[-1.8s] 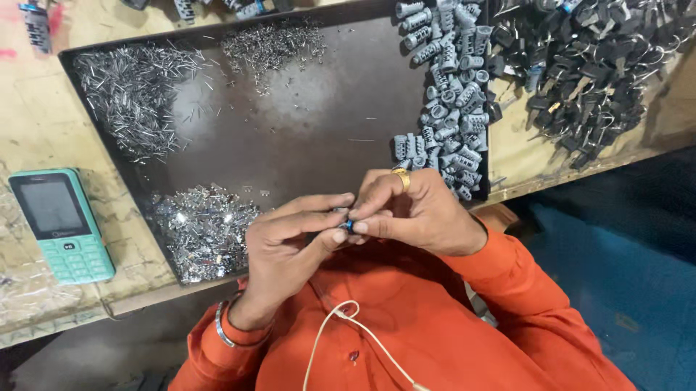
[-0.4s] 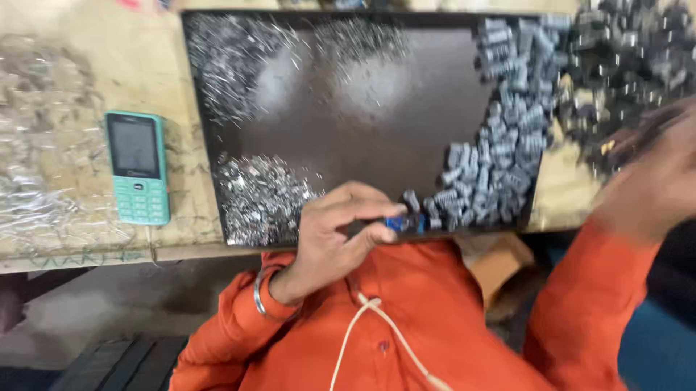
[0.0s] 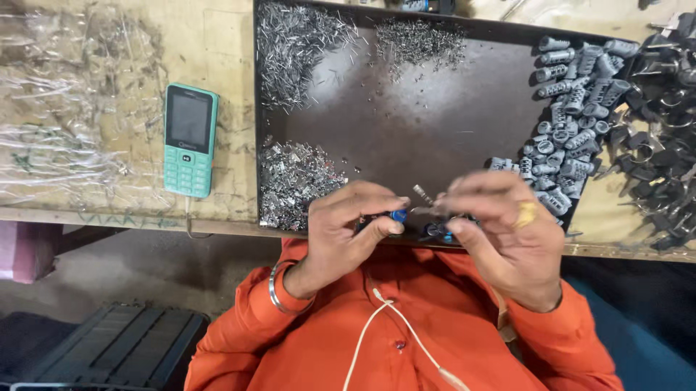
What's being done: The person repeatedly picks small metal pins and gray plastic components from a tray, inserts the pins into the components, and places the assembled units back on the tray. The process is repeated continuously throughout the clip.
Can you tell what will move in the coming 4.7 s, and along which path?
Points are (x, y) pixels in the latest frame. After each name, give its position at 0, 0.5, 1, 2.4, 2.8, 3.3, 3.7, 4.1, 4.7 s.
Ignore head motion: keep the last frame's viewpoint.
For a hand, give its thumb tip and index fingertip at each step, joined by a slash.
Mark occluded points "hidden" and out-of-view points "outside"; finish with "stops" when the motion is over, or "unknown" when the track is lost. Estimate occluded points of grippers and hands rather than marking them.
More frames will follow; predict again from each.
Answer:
gray lock cylinder with blue cap: (387, 217) (425, 231) hidden hidden hidden hidden hidden hidden hidden
black-headed key: (444, 215) (463, 234) hidden hidden hidden hidden hidden hidden hidden
small metal shutter plate: hidden hidden hidden (385, 209) (399, 213) (389, 223) (358, 220) (359, 194) (372, 202)
thin metal pin: hidden hidden hidden hidden hidden hidden hidden (371, 180) (377, 202)
left hand: (404, 223)/(402, 202) (437, 241)/(429, 198) (348, 211)/(343, 205) (380, 213)/(386, 208) (390, 210)/(398, 210) (385, 222)/(392, 223) (357, 219)/(358, 219) (356, 193)/(358, 193) (368, 205)/(366, 206)
right hand: (458, 222)/(456, 211) (490, 229)/(499, 217) (410, 142)/(409, 133) (421, 208)/(422, 199) (419, 216)/(418, 209) (406, 222)/(395, 215) (318, 86)/(323, 78) (374, 168)/(365, 161) (389, 206)/(389, 196)

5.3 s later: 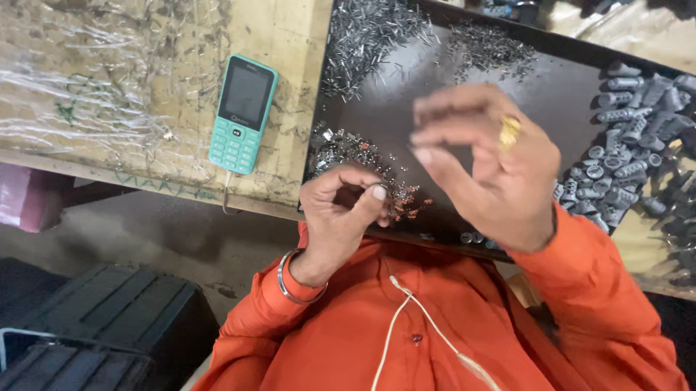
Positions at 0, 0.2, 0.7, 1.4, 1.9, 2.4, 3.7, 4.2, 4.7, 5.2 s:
gray slotted lock cylinder: hidden hidden hidden hidden (458, 222) (458, 234) (411, 214) (442, 220) (446, 240) (417, 220)
blue round cap: hidden hidden hidden hidden hidden hidden (466, 177) (467, 228) (468, 248) (440, 223)
small metal shutter plate: (386, 188) (398, 189) (416, 207) (439, 251) (447, 227) hidden hidden hidden hidden hidden
left hand: (380, 187)/(379, 186) (393, 191)/(392, 189) (410, 212)/(401, 209) (434, 261)/(428, 255) (445, 229)/(444, 225) (441, 242)/(436, 237) (416, 218)/(424, 202) (448, 222)/(458, 211) (449, 250)/(464, 234) (440, 228)/(449, 212)
right hand: (407, 147)/(409, 133) (411, 198)/(417, 188) (429, 211)/(432, 207) (446, 262)/(448, 239) (473, 216)/(471, 199) (462, 249)/(467, 243) (488, 188)/(482, 168) (482, 235)/(487, 225) (584, 211)/(599, 212) (686, 201)/outside

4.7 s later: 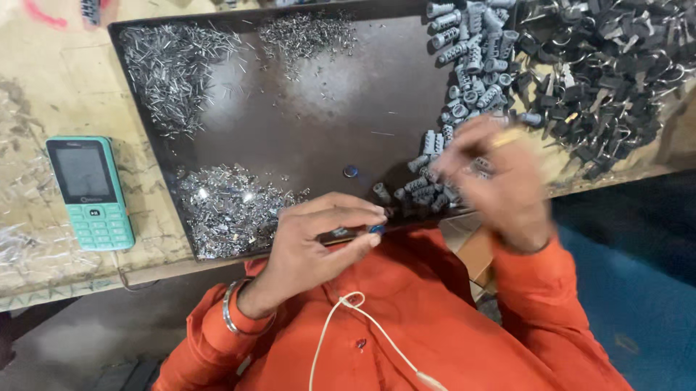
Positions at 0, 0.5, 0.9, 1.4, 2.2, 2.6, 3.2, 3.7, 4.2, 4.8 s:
gray slotted lock cylinder: (353, 230) (315, 224) (325, 215) (328, 227) hidden hidden hidden hidden hidden hidden
blue round cap: (376, 229) (339, 217) (336, 211) (335, 224) hidden hidden hidden hidden hidden hidden
black-headed key: hidden (580, 119) (356, 207) (357, 218) (367, 147) (371, 110) hidden hidden hidden hidden
small metal shutter plate: hidden hidden hidden hidden hidden hidden hidden hidden (313, 214) (329, 214)
left hand: (362, 238)/(366, 218) (343, 221)/(340, 204) (342, 210)/(330, 193) (348, 227)/(332, 193) (292, 214)/(281, 202) (297, 209)/(297, 199) (304, 211)/(306, 190) (289, 203)/(276, 199) (302, 218)/(308, 206) (323, 222)/(331, 218)
right hand: (465, 152)/(476, 148) (562, 102)/(575, 93) (363, 208)/(355, 200) (361, 215)/(367, 211) (317, 210)/(308, 198) (341, 125)/(341, 111) (352, 191)/(345, 181) (363, 139)/(360, 129) (335, 206)/(328, 206) (341, 212)/(336, 212)

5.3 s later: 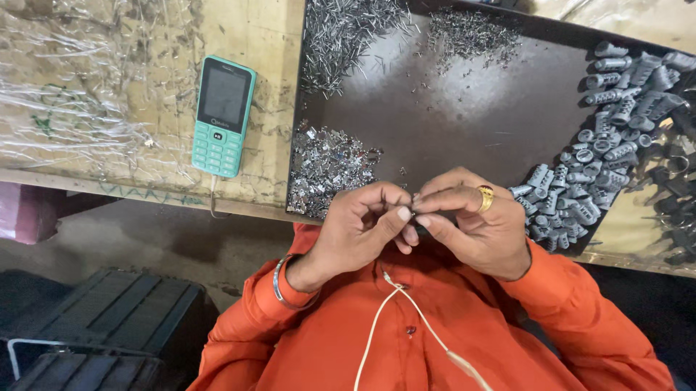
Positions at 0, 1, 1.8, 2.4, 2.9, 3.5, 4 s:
small metal shutter plate: (411, 210) (426, 219) (406, 208) (380, 194) (401, 198) (414, 203) (419, 217)
left hand: (403, 209)/(409, 212) (418, 217)/(420, 220) (398, 211)/(399, 212) (376, 195)/(375, 196) (394, 196)/(396, 198) (410, 203)/(410, 203) (415, 223)/(404, 222)
right hand: (426, 219)/(424, 209) (434, 214)/(443, 208) (428, 139)/(421, 119) (376, 150)/(373, 139) (441, 196)/(447, 182) (427, 214)/(434, 205) (428, 223)/(432, 208)

